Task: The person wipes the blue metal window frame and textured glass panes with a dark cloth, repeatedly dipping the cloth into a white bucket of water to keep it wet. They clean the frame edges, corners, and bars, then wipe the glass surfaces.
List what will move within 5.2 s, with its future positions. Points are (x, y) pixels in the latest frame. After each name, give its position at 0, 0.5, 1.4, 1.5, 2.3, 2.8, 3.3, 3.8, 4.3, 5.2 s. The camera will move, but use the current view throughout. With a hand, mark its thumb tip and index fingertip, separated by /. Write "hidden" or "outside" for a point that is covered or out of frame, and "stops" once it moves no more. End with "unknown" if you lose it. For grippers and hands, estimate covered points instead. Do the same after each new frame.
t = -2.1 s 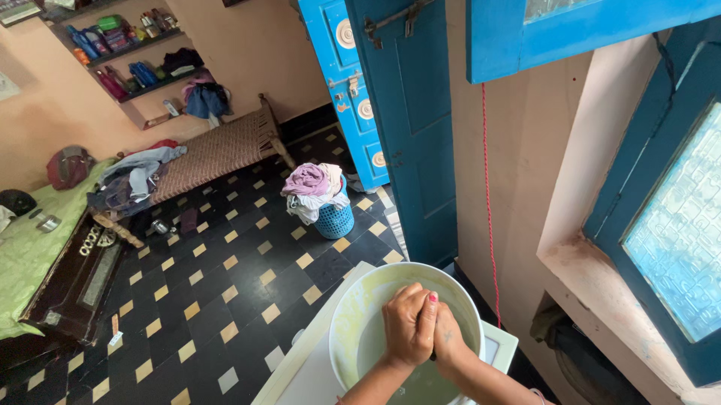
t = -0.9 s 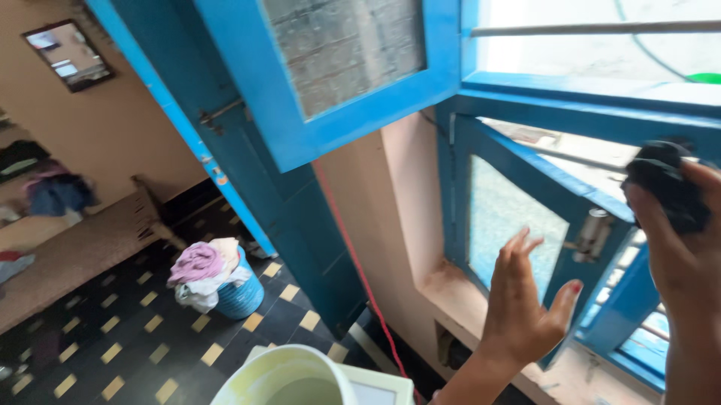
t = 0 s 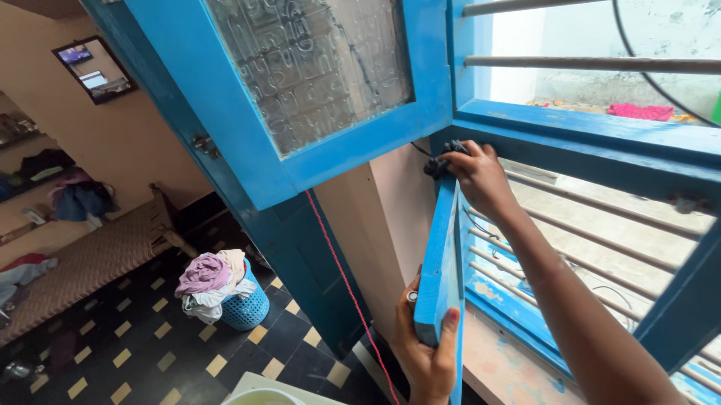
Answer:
dark cleaning cloth: (445, 161) (436, 171) (419, 219) (383, 269) (381, 353) (399, 349) (441, 224) (435, 228) (418, 286) (392, 303)
small blue window shutter with textured glass: (447, 270) (432, 275) (413, 289) (417, 279) (418, 276) (417, 275) (410, 273) (409, 281) (412, 274) (415, 272)
left hand: (451, 307)/(421, 279) (390, 311)/(378, 287) (315, 298)/(343, 284) (315, 299)/(341, 283) (306, 307)/(333, 274) (340, 297)/(339, 278) (338, 295)/(339, 287) (335, 297)/(335, 288) (330, 291)/(325, 280) (356, 286)/(323, 290)
right hand: (448, 167)/(436, 160) (443, 176)/(432, 168) (413, 240)/(419, 219) (381, 280)/(388, 267) (382, 370)/(369, 357) (390, 367)/(389, 345) (431, 239)/(429, 219) (427, 241)/(426, 219) (415, 299)/(409, 283) (391, 308)/(391, 292)

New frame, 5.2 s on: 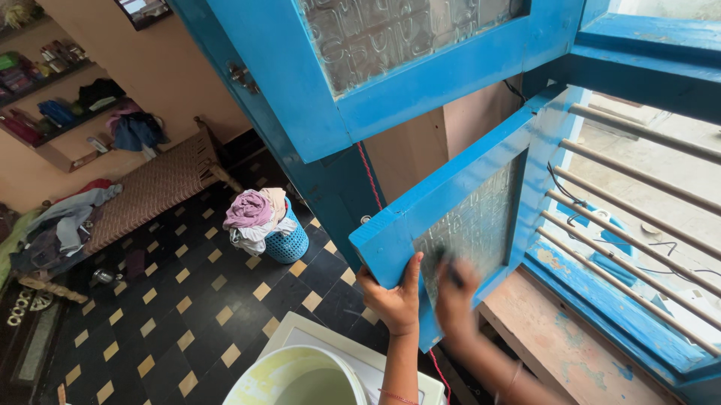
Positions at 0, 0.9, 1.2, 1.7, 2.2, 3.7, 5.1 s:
dark cleaning cloth: (446, 268) (499, 262) (451, 310) (444, 320) (437, 289) (555, 112) (520, 254)
small blue window shutter with textured glass: (464, 228) (462, 231) (464, 230) (467, 230) (465, 232) (458, 240) (443, 209)
left hand: (418, 256)/(376, 259) (414, 262)/(376, 267) (415, 260)/(375, 265) (416, 262)/(376, 264) (412, 263)/(373, 265) (375, 280)/(377, 269) (352, 237)/(350, 230)
right hand: (444, 272)/(446, 256) (482, 278)/(494, 254) (445, 330)/(449, 303) (448, 339)/(434, 317) (431, 303)/(424, 287) (544, 141)/(561, 101) (527, 238)/(531, 250)

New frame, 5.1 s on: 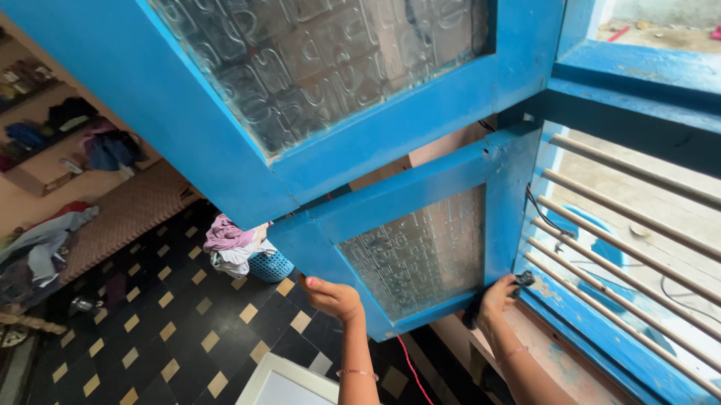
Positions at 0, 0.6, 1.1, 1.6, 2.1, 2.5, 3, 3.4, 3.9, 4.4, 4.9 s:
dark cleaning cloth: (507, 290) (584, 254) (501, 212) (498, 152) (431, 200) (328, 297) (482, 196) (393, 360) (364, 331) (454, 248) (463, 323)
small blue window shutter with textured glass: (415, 250) (402, 253) (391, 289) (428, 307) (419, 310) (440, 295) (421, 314) (425, 292) (429, 285) (423, 295) (428, 309)
left hand: (309, 280)/(312, 268) (339, 282)/(306, 285) (272, 246)/(283, 230) (291, 328)/(314, 305) (288, 327)/(312, 317) (293, 326)/(310, 312) (284, 324)/(308, 293) (275, 315)/(318, 295) (278, 311)/(316, 296) (270, 313)/(310, 296) (291, 361)/(325, 322)
right hand: (514, 274)/(520, 285) (606, 237)/(586, 221) (402, 209)/(406, 194) (485, 150)/(484, 151) (434, 206)/(432, 197) (343, 304)/(342, 300) (465, 184)/(469, 175) (381, 377)/(367, 376) (372, 327)/(366, 335) (460, 252)/(468, 244) (453, 329)/(472, 325)

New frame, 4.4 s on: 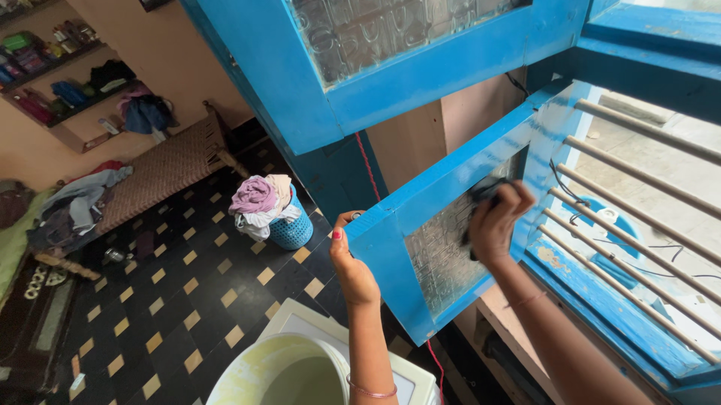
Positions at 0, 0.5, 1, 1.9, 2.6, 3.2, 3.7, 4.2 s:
dark cleaning cloth: (484, 197) (484, 280) (432, 383) (325, 395) (285, 372) outside (302, 386) (303, 366)
small blue window shutter with textured glass: (460, 231) (465, 243) (451, 291) (456, 309) stops
left hand: (335, 231)/(366, 222) (360, 259)/(381, 240) (409, 301)/(400, 273) (301, 395)/(311, 386) (221, 364)/(229, 355) outside/(319, 402) (300, 385)/(301, 360) (287, 372)/(300, 342)
right hand: (490, 201)/(498, 191) (475, 285)/(492, 283) (437, 372)/(433, 374) (345, 404)/(339, 385) (316, 402)/(318, 393) (260, 389)/(260, 375) (316, 399)/(310, 353) (307, 362)/(310, 336)

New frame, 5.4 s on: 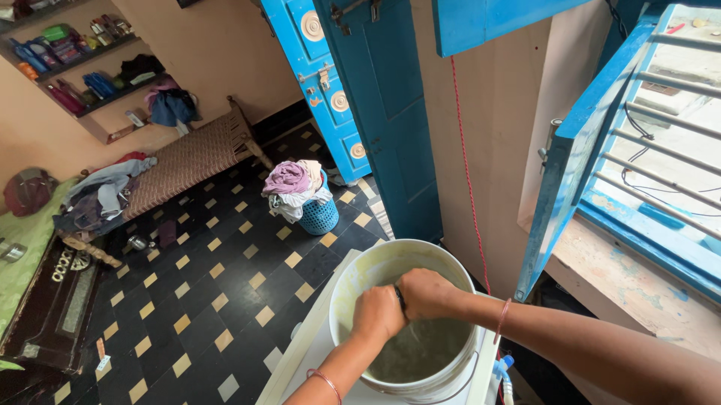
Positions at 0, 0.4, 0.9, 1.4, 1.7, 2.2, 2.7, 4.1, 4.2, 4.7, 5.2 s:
dark cleaning cloth: (400, 299) (403, 299) (403, 306) (399, 299) (402, 297) (402, 297) (401, 297) (650, 309) (695, 304) outside (608, 101)
small blue window shutter with textured glass: (584, 163) (584, 163) (584, 163) (584, 163) (584, 163) (584, 163) (584, 163) (584, 163) (584, 163) (584, 163) (631, 114)
left hand: (402, 311)/(395, 308) (410, 309)/(400, 298) (409, 326)/(409, 321) (403, 304)/(397, 298) (400, 304)/(396, 300) (401, 304)/(397, 299) (397, 304)/(397, 300) (659, 294)/(620, 264) (703, 299)/(666, 266) (636, 156)/(629, 147) (585, 151)/(551, 135)
right hand: (408, 317)/(410, 304) (415, 316)/(414, 309) (409, 315)/(402, 296) (403, 307)/(402, 295) (406, 310)/(401, 296) (408, 310)/(400, 296) (408, 308)/(403, 299) (655, 320)/(652, 298) (698, 320)/(687, 298) outside (619, 131)/(624, 100)

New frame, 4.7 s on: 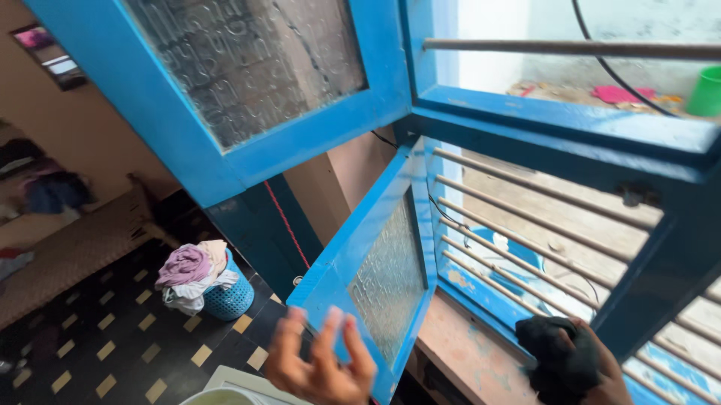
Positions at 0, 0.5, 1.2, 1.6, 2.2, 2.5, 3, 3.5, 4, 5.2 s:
dark cleaning cloth: (557, 354) (362, 243) (348, 244) (408, 158) (387, 198) (377, 186) (319, 304) (349, 356) (378, 205) (385, 257)
small blue window shutter with textured glass: (381, 270) (373, 260) (352, 252) (348, 267) (347, 265) (339, 264) (337, 251) (332, 253) (339, 250) (344, 255)
left hand: (344, 319)/(330, 314) (308, 308)/(312, 274) (280, 291)/(298, 265) (283, 292)/(299, 271) (284, 289)/(298, 267) (270, 289)/(292, 266) (247, 285)/(277, 265) (234, 278)/(267, 256) (278, 284)/(278, 257) (264, 282)/(265, 260)
right hand: (556, 339)/(556, 323) (374, 270)/(371, 244) (342, 272)/(339, 265) (399, 166)/(409, 136) (379, 197)/(382, 168) (367, 219)/(367, 192) (317, 338)/(303, 325) (337, 390)/(337, 366) (358, 234)/(356, 215) (373, 280)/(380, 256)

